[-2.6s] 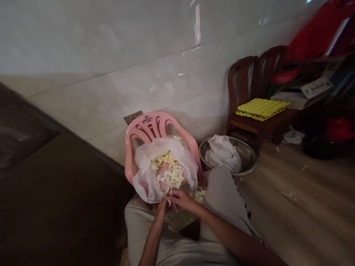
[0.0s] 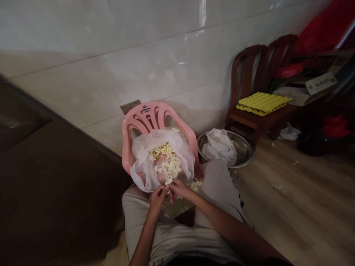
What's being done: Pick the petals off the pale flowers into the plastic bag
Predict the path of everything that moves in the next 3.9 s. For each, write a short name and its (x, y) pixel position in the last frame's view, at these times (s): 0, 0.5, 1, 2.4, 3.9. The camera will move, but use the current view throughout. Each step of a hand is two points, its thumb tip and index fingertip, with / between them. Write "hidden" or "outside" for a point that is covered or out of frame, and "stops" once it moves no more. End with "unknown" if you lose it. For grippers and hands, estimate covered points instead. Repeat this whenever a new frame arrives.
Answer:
right hand: (165, 184)/(167, 188) (165, 185)/(166, 188) (165, 190)/(164, 190) (166, 192)/(164, 192) (176, 173)/(176, 172)

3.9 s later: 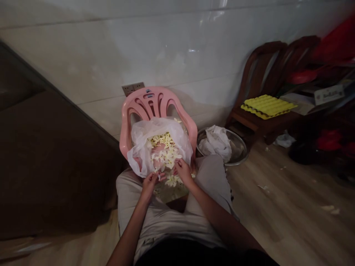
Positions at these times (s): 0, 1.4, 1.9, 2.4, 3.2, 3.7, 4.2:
left hand: (159, 172)/(159, 175) (161, 173)/(161, 176) (161, 173)/(162, 175) (160, 173)/(161, 173) (164, 176)/(163, 178) (160, 173)/(160, 176) (157, 171)/(153, 163)
right hand: (173, 162)/(173, 162) (160, 177)/(162, 177) (159, 176)/(163, 176) (159, 176)/(164, 176) (166, 175)/(166, 176) (175, 162)/(176, 164) (174, 161)/(174, 158)

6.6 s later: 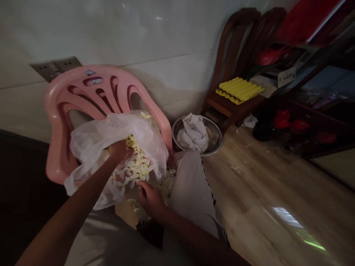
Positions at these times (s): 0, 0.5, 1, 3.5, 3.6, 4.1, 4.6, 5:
small bunch of pale flowers: hidden hidden (101, 200) (132, 200) (131, 201) (128, 204) stops
left hand: (130, 149)/(123, 144) (120, 153)/(120, 149) (110, 200)/(111, 184) (135, 206)/(140, 197) (134, 207)/(139, 198) (129, 208)/(133, 207) (124, 206)/(129, 202) (124, 207)/(127, 206)
right hand: (139, 190)/(135, 185) (143, 190)/(140, 185) (131, 196)/(127, 195) (132, 197)/(138, 203) (133, 197)/(138, 203) (127, 198)/(135, 204) (126, 205)/(131, 209) (129, 204)/(132, 209)

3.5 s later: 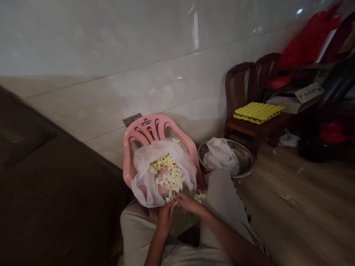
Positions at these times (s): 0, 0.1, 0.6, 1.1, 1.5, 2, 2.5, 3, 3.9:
left hand: (175, 204)/(178, 200) (175, 204)/(177, 200) (172, 201)/(173, 205) (168, 200)/(170, 202) (169, 201)/(170, 205) (170, 201)/(171, 205) (174, 203)/(161, 189) (173, 202)/(174, 196) (169, 201)/(171, 202)
right hand: (173, 197)/(177, 202) (173, 196)/(177, 202) (170, 195)/(175, 202) (170, 198)/(174, 203) (172, 200)/(174, 204) (170, 198)/(176, 205) (172, 197)/(171, 198) (171, 198)/(173, 199) (173, 200)/(175, 206)

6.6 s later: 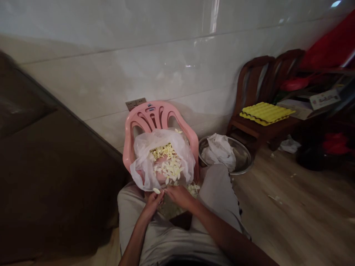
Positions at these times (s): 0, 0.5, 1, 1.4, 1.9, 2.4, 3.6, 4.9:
left hand: (164, 190)/(164, 196) (166, 192)/(164, 198) (162, 188)/(161, 197) (166, 191)/(164, 185) (165, 191)/(165, 196) (166, 193)/(166, 196) (166, 198)/(162, 201) (163, 190)/(165, 193)
right hand: (166, 191)/(167, 193) (166, 186)/(170, 196) (164, 190)/(168, 196) (168, 190)/(168, 194) (166, 191)/(166, 192) (167, 192)/(169, 196) (166, 200)/(166, 204) (164, 191)/(168, 191)

